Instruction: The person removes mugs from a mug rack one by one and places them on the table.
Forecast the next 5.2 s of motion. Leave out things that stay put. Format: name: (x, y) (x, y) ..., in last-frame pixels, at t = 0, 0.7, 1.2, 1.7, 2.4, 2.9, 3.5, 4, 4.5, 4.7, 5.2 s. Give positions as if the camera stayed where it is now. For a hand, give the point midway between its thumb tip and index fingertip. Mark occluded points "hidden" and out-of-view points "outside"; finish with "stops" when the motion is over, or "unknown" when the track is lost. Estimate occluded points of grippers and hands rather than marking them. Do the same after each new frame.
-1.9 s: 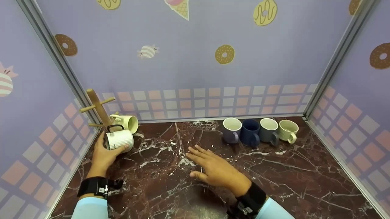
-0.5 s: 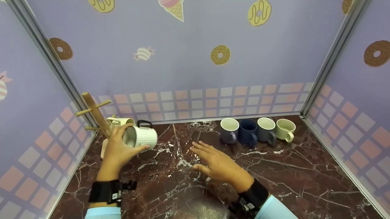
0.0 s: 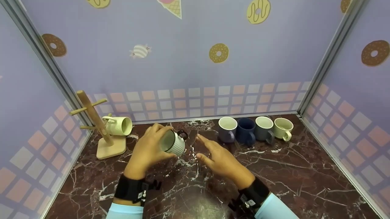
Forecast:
white ribbed mug with black handle: (174, 144) (185, 155) (186, 158) (192, 137) (205, 132) stops
left hand: (172, 139) (184, 151) (186, 151) (176, 136) (191, 149) (200, 156) (200, 159) (195, 153) (178, 141) (169, 137) (154, 131)
right hand: (195, 142) (194, 149) (195, 152) (199, 143) (205, 138) (207, 138) (206, 139) (210, 136) (204, 137) (201, 138) (194, 144)

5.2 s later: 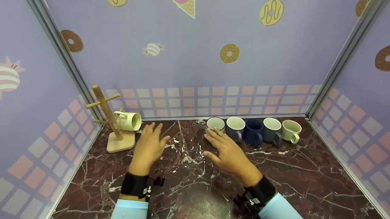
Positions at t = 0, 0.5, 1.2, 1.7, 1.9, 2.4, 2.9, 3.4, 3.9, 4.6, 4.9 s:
pale yellow mug with ring handle: (129, 121) (129, 121) (129, 121) (129, 121) (129, 121) (132, 123) (134, 129) (125, 137) stops
left hand: (163, 127) (150, 123) (109, 94) (99, 87) (98, 86) (99, 86) (98, 88) (95, 89) (93, 85) (101, 87) (100, 84)
right hand: (202, 141) (195, 150) (192, 153) (191, 155) (191, 155) (191, 155) (189, 157) stops

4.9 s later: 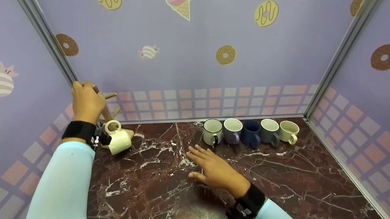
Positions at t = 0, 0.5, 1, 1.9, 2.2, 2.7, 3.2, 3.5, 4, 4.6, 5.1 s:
pale yellow mug with ring handle: (119, 141) (119, 141) (118, 140) (118, 141) (120, 140) (143, 134) (176, 139) (185, 146) (190, 156) (185, 143) (190, 133)
left hand: (96, 88) (100, 107) (110, 135) (114, 140) (116, 140) (138, 133) (171, 137) (180, 143) (185, 145) (173, 138) (170, 136)
right hand: (185, 161) (184, 161) (184, 161) (184, 161) (185, 160) (189, 156) (197, 148) (204, 141) (202, 148) (200, 148) (194, 145)

